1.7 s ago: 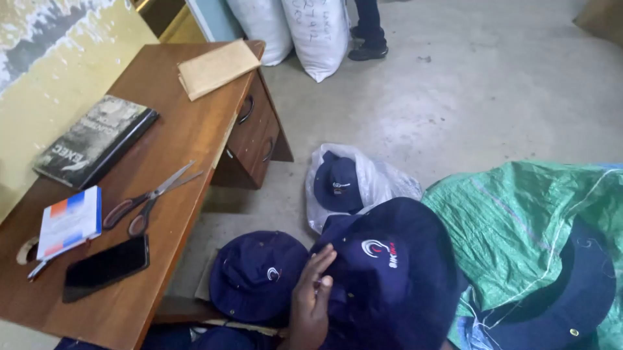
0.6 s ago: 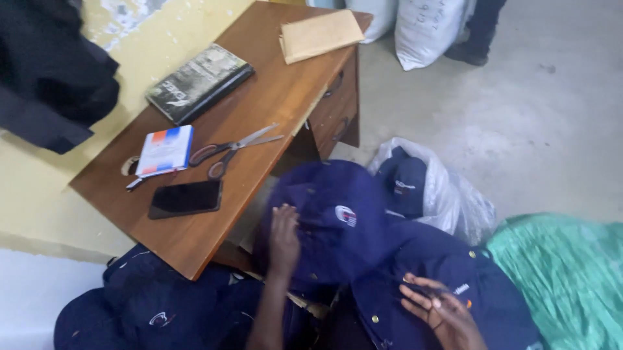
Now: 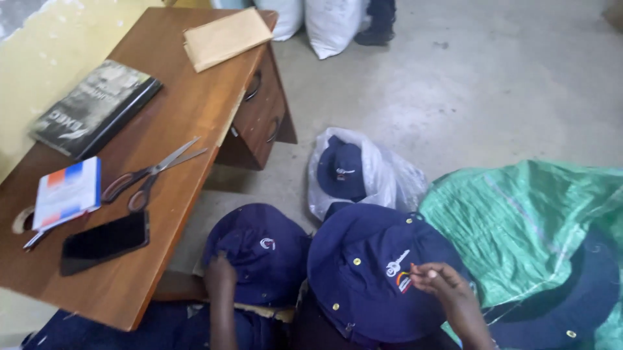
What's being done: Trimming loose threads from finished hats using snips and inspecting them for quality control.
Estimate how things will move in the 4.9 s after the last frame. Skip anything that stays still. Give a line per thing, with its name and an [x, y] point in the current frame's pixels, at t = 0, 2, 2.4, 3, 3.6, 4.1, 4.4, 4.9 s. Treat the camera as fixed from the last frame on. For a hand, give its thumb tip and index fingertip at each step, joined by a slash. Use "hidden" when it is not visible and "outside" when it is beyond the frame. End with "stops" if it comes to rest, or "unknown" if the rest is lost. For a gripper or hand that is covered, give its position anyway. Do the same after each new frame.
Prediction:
navy bucket hat: [257, 255] [270, 256] stops
navy bucket hat: [382, 272] [395, 275] [399, 268] [428, 275] [419, 273] stops
left hand: [223, 263]/[228, 257] [375, 256]/[362, 272] [382, 272]/[375, 280] [373, 280]/[376, 255] [394, 295]/[394, 266] [401, 300]/[394, 274] [399, 300]/[391, 274] [391, 295]/[393, 276]

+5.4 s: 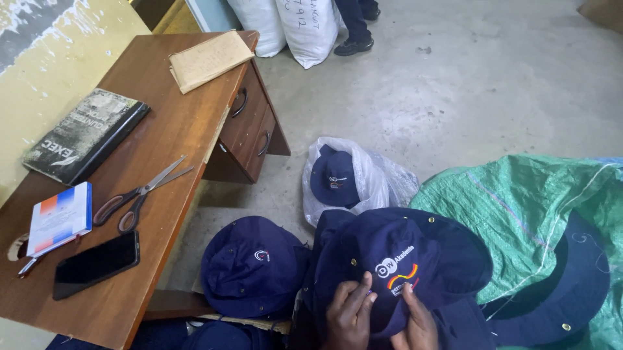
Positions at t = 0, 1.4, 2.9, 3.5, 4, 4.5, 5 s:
left hand: [372, 294]/[367, 275] [364, 290]/[367, 267] [358, 288]/[360, 269] [359, 287]/[362, 267] [362, 292]/[365, 272] [357, 286]/[367, 269] [353, 279]/[364, 269]
right hand: [407, 284]/[388, 270] [394, 302]/[398, 280] [386, 310]/[390, 290] [393, 293]/[394, 276] [396, 298]/[385, 284] [393, 291]/[394, 270] [399, 285]/[397, 261]

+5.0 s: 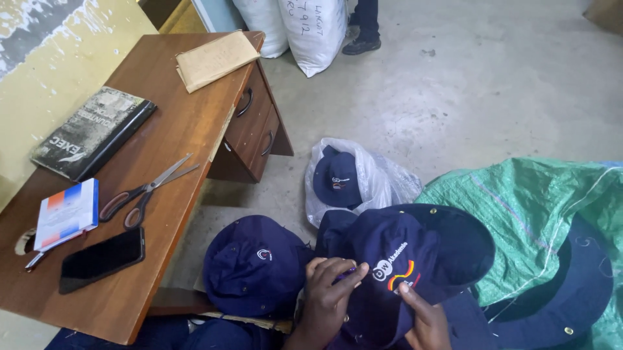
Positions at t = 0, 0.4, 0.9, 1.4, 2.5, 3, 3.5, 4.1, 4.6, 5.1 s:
purple thread snips: [349, 272] [350, 274] [350, 278] [350, 279] [349, 282] [346, 284] [350, 288] [353, 289] stops
left hand: [356, 277]/[367, 267] [347, 279]/[368, 269] [354, 282]/[369, 273] [360, 286]/[367, 274] [361, 291]/[368, 279] [363, 288]/[365, 277] [366, 290]/[367, 281] [369, 293]/[367, 278] stops
right hand: [401, 284]/[399, 261] [399, 283]/[397, 256] [395, 288]/[396, 259] [396, 282]/[392, 261] [393, 284]/[388, 265] [392, 286]/[397, 261] [389, 289]/[393, 264] [387, 292]/[392, 268] stops

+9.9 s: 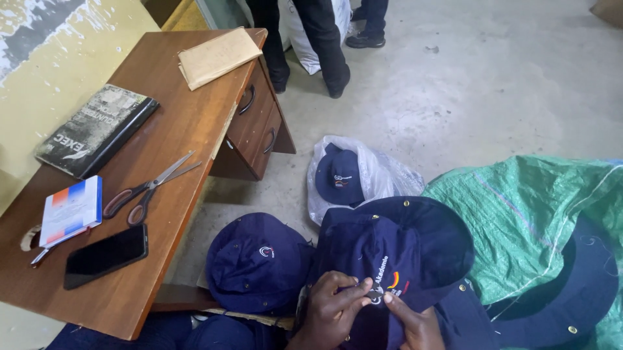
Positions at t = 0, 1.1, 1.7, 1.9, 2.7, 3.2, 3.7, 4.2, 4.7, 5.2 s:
navy bucket hat: [391, 269] [383, 268] [378, 269] [384, 278] [404, 254] [403, 265] [404, 263] [404, 262] [403, 263] [396, 267]
purple thread snips: [362, 291] hidden hidden hidden [370, 280] [385, 284] [383, 284] [377, 281] [378, 281] hidden
left hand: [368, 296]/[368, 280] [361, 287]/[367, 281] [381, 294]/[380, 281] [339, 267]/[338, 239] [371, 294]/[363, 256] [382, 294]/[378, 270] [384, 293]/[379, 272] [378, 289]/[375, 268] [377, 287]/[374, 269] [385, 326]/[401, 310]
right hand: [385, 295]/[393, 269] [384, 293]/[391, 258] [385, 300]/[381, 286] [392, 286]/[386, 269] [396, 284]/[399, 257] [402, 283]/[403, 260] [405, 285]/[394, 268] [406, 283]/[391, 266] [406, 284]/[386, 270] [415, 283]/[393, 268]

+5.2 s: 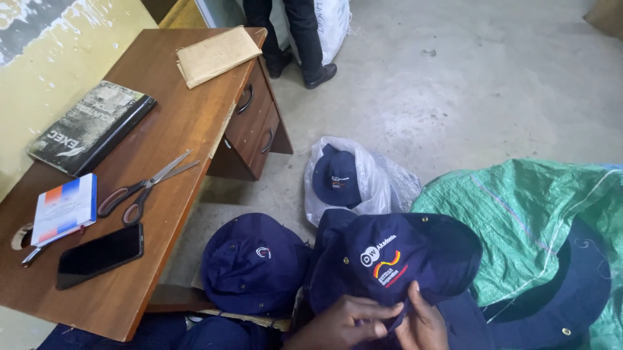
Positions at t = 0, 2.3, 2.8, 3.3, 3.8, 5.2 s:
navy bucket hat: [394, 266] hidden [397, 278] [371, 250] [375, 267] [372, 272]
purple thread snips: hidden hidden hidden [341, 263] [343, 267] [346, 279]
left hand: [384, 325]/[400, 309] [345, 272]/[346, 245] [373, 301]/[381, 274] [335, 261]/[331, 246] [339, 265]/[341, 243] [359, 293]/[364, 279]

